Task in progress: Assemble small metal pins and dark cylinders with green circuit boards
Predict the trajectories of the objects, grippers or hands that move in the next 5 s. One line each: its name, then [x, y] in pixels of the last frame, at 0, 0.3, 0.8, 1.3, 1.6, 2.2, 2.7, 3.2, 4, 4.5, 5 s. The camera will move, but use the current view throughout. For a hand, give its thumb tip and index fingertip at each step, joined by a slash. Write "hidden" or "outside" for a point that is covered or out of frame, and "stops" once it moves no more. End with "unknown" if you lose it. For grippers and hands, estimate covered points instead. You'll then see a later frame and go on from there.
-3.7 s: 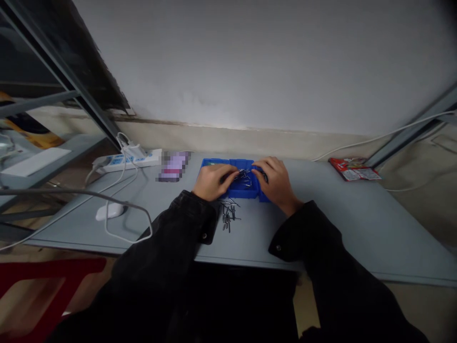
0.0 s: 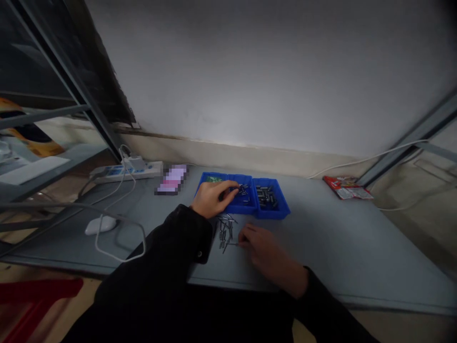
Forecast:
small metal pin: [235, 245] [247, 199] [241, 187] [245, 189] [247, 191] [246, 191] [248, 188] [248, 187] hidden hidden hidden
left hand: [238, 190]/[240, 186] [238, 195]/[242, 194] [239, 191]/[240, 190] [242, 195]/[242, 195] [242, 195]/[243, 193] [241, 194]/[243, 192] [241, 193]/[243, 191] [240, 191]/[241, 189] [241, 194]/[244, 192] [233, 185]/[235, 183] [237, 189]/[237, 187]
right hand: [248, 241]/[243, 245] [255, 198]/[253, 203] [245, 187]/[239, 189] [248, 192]/[245, 190] [252, 189]/[247, 191] [250, 189]/[248, 191] [252, 187]/[253, 191] [254, 186]/[253, 189] [257, 182]/[255, 183] [234, 214]/[237, 218] [235, 217]/[238, 218]

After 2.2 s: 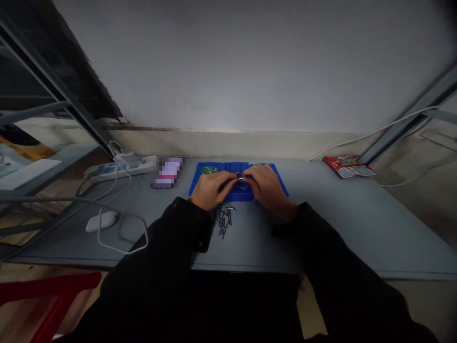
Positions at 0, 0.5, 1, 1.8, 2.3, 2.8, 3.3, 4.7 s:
left hand: [236, 183]/[238, 181] [235, 182]/[237, 179] [234, 180]/[235, 178] [235, 183]/[239, 181] [226, 175]/[228, 173] [230, 178]/[231, 176] [229, 177]/[231, 177] [234, 185]/[235, 185]
right hand: [244, 177]/[243, 180] [246, 175]/[247, 179] [248, 173]/[248, 177] [251, 169]/[249, 170] [231, 204]/[233, 207] [232, 206]/[235, 207] [236, 190]/[235, 190] [240, 183]/[240, 183]

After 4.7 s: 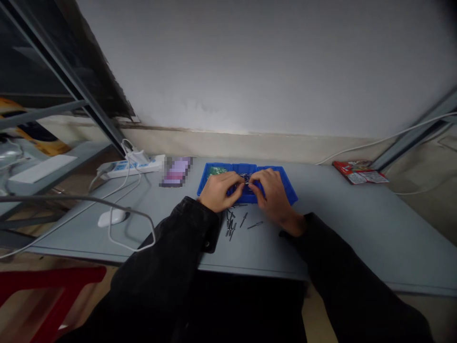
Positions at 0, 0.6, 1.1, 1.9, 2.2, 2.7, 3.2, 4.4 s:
small metal pin: [255, 225] [255, 225] [255, 225] [255, 225] [249, 224] [241, 177] [244, 181] [246, 182]
right hand: [249, 184]/[249, 185] [253, 181]/[253, 184] [258, 177]/[257, 181] [260, 220]/[258, 225] [259, 219]/[256, 225] [245, 182]/[240, 182] [250, 184]/[242, 184] [249, 183]/[246, 184]

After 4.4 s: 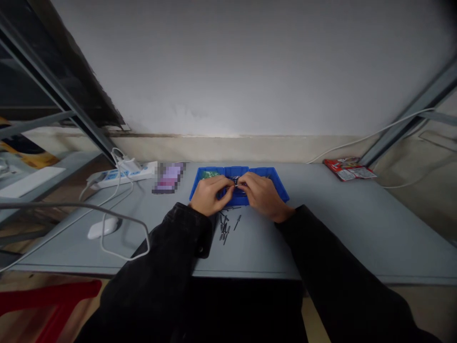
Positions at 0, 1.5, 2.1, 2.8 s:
small metal pin: [237, 222] [235, 224] [231, 184] [234, 186]
left hand: [233, 189]/[235, 189] [226, 181]/[227, 181] [227, 183]/[232, 182] [232, 188]/[237, 186]
right hand: [240, 186]/[238, 187] [238, 215]/[239, 219] [236, 193]/[237, 196] [240, 187]/[235, 188]

